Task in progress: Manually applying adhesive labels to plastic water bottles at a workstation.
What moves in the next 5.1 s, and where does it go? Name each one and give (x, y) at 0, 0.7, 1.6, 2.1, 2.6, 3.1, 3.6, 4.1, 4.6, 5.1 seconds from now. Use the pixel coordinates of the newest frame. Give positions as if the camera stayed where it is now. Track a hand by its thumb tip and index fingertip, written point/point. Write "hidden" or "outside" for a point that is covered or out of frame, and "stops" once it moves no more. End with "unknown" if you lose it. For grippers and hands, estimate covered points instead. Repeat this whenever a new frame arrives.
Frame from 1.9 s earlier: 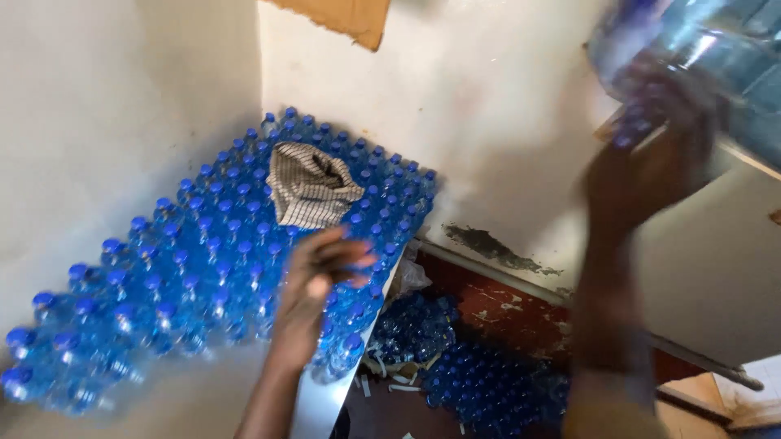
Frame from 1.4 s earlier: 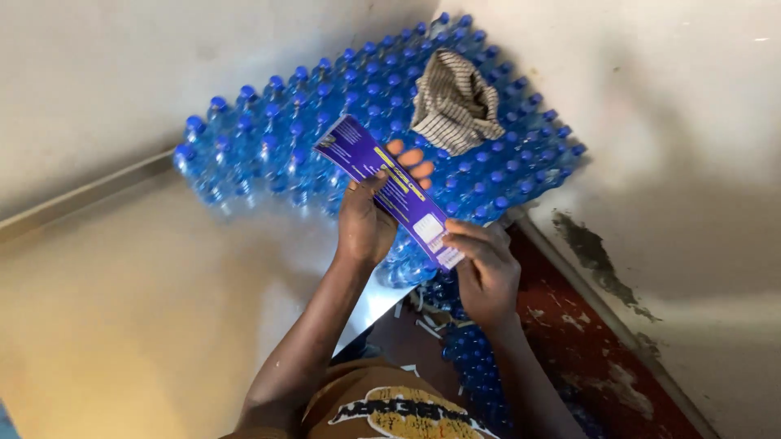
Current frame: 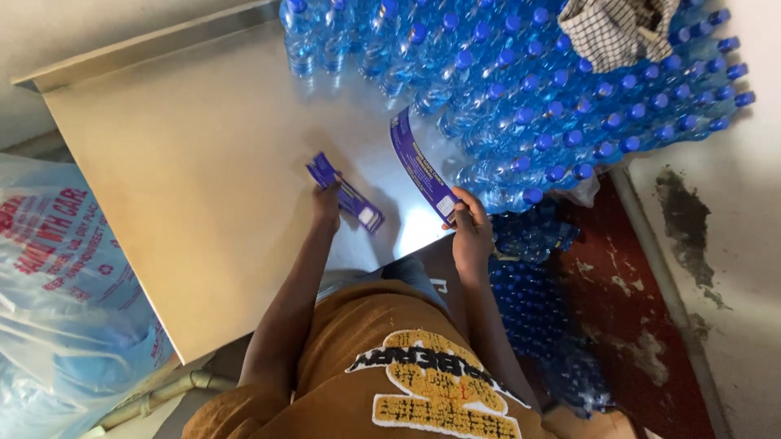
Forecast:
stack of purple labels: (345, 193) (327, 179) (312, 187) stops
purple adhesive label: (421, 168) (407, 204) (427, 232) (468, 221) (486, 220) (464, 214) (483, 165) (513, 169) (474, 171) (463, 246)
white backing paper strip: hidden hidden hidden hidden hidden hidden hidden (513, 244) (460, 285) hidden
left hand: (338, 176)/(336, 174) (331, 213)/(307, 188) (438, 205)/(443, 190) (473, 209)/(474, 209) (483, 220)/(485, 225) (456, 202)/(453, 201) (489, 251)/(492, 250) (484, 236)/(488, 235) (453, 171)/(447, 162) (483, 240)/(480, 227)
right hand: (461, 203)/(456, 187) (462, 209)/(456, 193) (460, 204)/(451, 202) (489, 213)/(480, 207) (478, 230)/(492, 209) (499, 227)/(492, 220) (479, 252)/(517, 210) (504, 244)/(521, 228) (462, 288)/(464, 286) (479, 247)/(473, 241)

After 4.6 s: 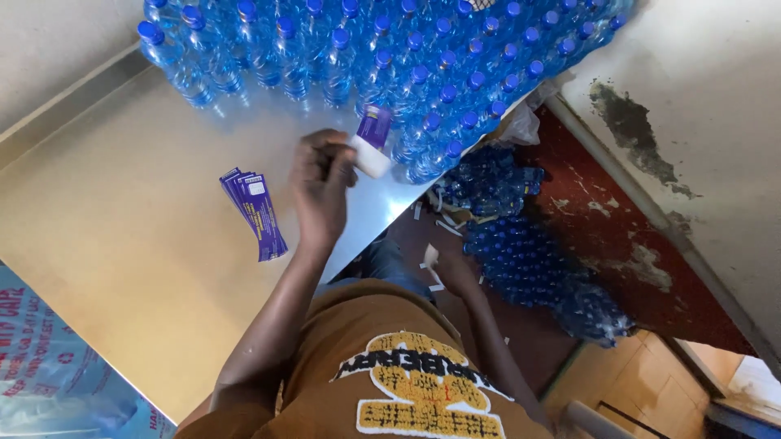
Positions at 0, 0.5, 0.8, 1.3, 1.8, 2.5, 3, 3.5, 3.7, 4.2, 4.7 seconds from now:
purple adhesive label: (371, 140) (398, 217) (494, 202) (610, 248) (495, 204) (337, 212) (331, 219) stops
blue-capped plastic water bottle: (431, 165) (431, 165) (431, 165) (439, 163) (394, 180) (322, 176) (327, 184) stops
left hand: (350, 147)/(342, 140) (413, 205)/(408, 193) (381, 180)/(379, 188) (442, 183)/(421, 152) (392, 193)/(379, 184) (345, 216)/(325, 196) (319, 198)/(311, 206) (316, 199)/(307, 204) (315, 199)/(306, 202) (316, 204)/(310, 209) (330, 218)/(306, 216)
right hand: (431, 259)/(434, 255) (413, 214)/(407, 209) (547, 217)/(550, 212) (627, 267)/(616, 266) (501, 219)/(511, 209) (372, 199)/(374, 199) (363, 215)/(364, 218) (364, 214)/(364, 219) (362, 212)/(365, 219) (359, 212)/(360, 217) (346, 222)/(357, 215)

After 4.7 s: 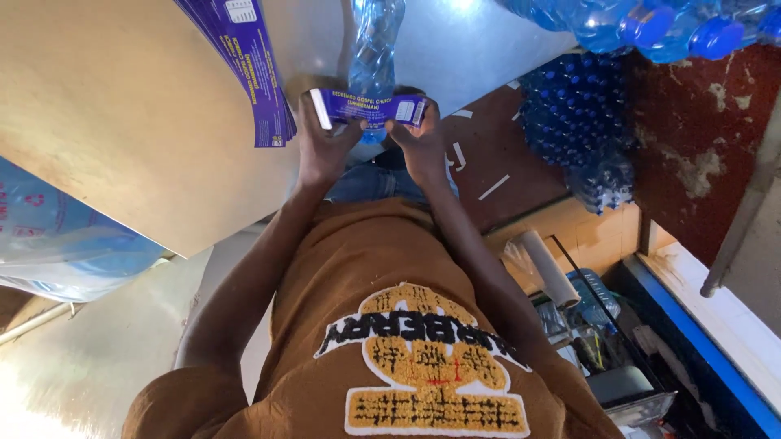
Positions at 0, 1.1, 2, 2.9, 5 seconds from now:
purple adhesive label: (367, 107) (329, 104) (300, 118) (440, 300) hidden
blue-capped plastic water bottle: (373, 59) (339, 63) (346, 52) (509, 268) hidden
left hand: (367, 116)/(330, 97) (303, 113)/(333, 92) (348, 130)/(291, 71) (440, 218)/(413, 215) unknown
right hand: (389, 116)/(407, 96) (361, 100)/(351, 84) (361, 9)/outside (577, 124)/(497, 102) (307, 126)/(317, 69)

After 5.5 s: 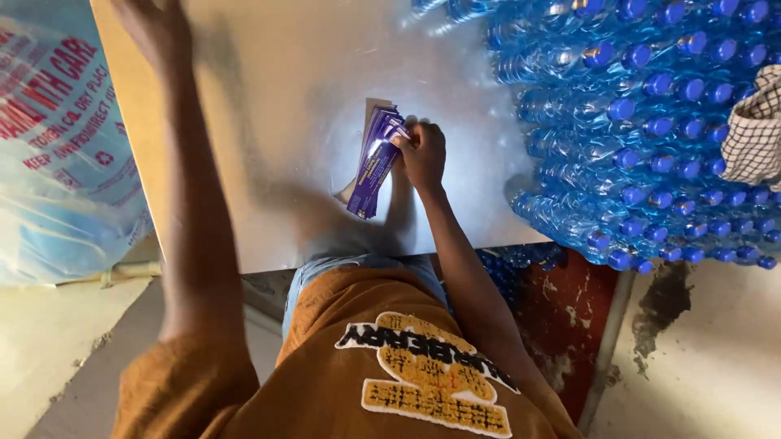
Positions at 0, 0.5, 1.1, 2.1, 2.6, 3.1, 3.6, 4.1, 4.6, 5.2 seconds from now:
purple adhesive label: (381, 156) (444, 197) (510, 260) (564, 354) (535, 285) (525, 251) (511, 256) (491, 291) (489, 240) (449, 225)
blue-capped plastic water bottle: (552, 217) (552, 217) (552, 217) (552, 217) (552, 217) (552, 217) (552, 217) (561, 217) (470, 191) (485, 197)
right hand: (392, 137)/(407, 132) (448, 196)/(450, 197) (527, 257)/(515, 247) (567, 354)/(565, 349) (536, 316)/(537, 310) (523, 297)/(509, 282) (515, 293)/(501, 292) (512, 319)/(509, 317) (513, 261)/(508, 254) (463, 240)/(461, 236)

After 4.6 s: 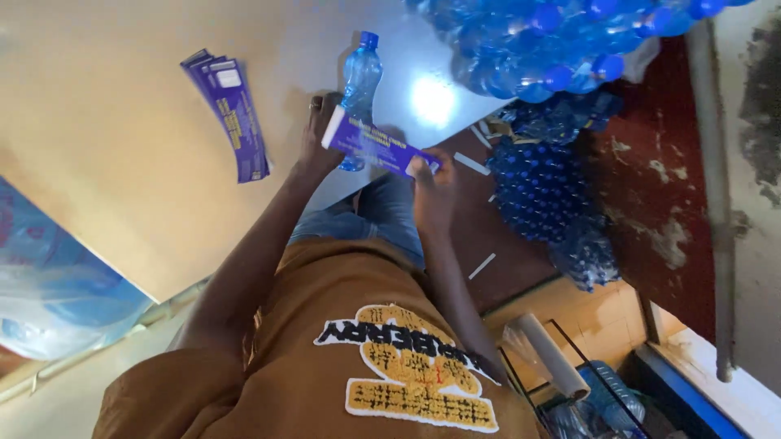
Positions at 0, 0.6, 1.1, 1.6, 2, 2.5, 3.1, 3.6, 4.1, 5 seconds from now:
purple adhesive label: (381, 145) (341, 149) (333, 156) (335, 149) (338, 152) (336, 153) (333, 154) (320, 152) (318, 142) (344, 185)
blue-capped plastic water bottle: (359, 98) (334, 98) (334, 98) (334, 98) (334, 98) (334, 98) (326, 111) (313, 114) (318, 103) (385, 123)
left hand: (361, 149)/(344, 99) (329, 136)/(323, 136) (327, 135)/(318, 143) (326, 127)/(318, 142) (320, 138)/(318, 138) (321, 138)/(318, 136) (314, 137)/(320, 138) (305, 144)/(319, 139) (303, 136)/(298, 133) (370, 184)/(333, 148)
right hand: (414, 157)/(425, 149) (374, 158)/(377, 153) (365, 161)/(371, 159) (375, 149)/(379, 147) (381, 148)/(383, 151) (381, 147)/(383, 150) (362, 143)/(359, 139) (338, 130)/(338, 124) (339, 92)/(334, 86) (464, 104)/(398, 73)

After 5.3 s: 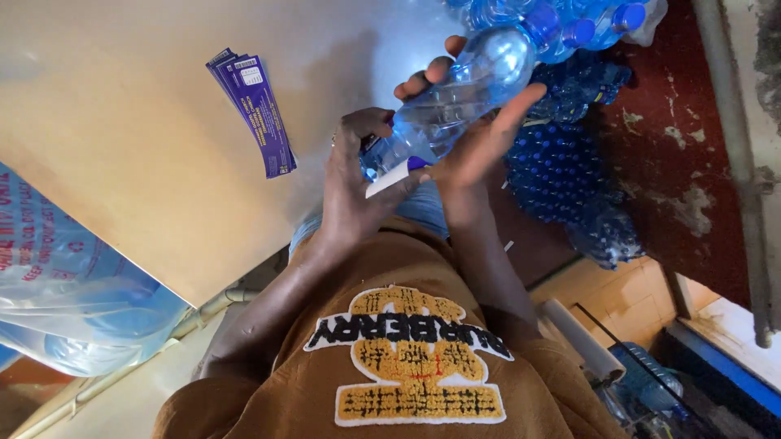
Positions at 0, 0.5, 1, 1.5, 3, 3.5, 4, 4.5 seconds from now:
purple adhesive label: (393, 168) (312, 211) (247, 278) (158, 292) hidden hidden outside hidden
purple adhesive label: hidden hidden hidden hidden (265, 110) (260, 109) (361, 86) (442, 115)
blue-capped plastic water bottle: (454, 98) (432, 139) (384, 172) (295, 174) hidden hidden outside hidden
left hand: (426, 170)/(386, 134) (419, 190)/(385, 154) (400, 182)/(389, 178) (375, 172)/(355, 153) (25, 79)/(4, 93) (261, 94)/(265, 74) (367, 96)/(358, 73) (439, 103)/(434, 95)
right hand: (542, 90)/(453, 47) (565, 84)/(481, 66) (544, 73)/(445, 84) (489, 43)/(385, 76) (261, 77)/(265, 61) (283, 80)/(271, 84) (376, 88)/(371, 87) (469, 110)/(461, 115)

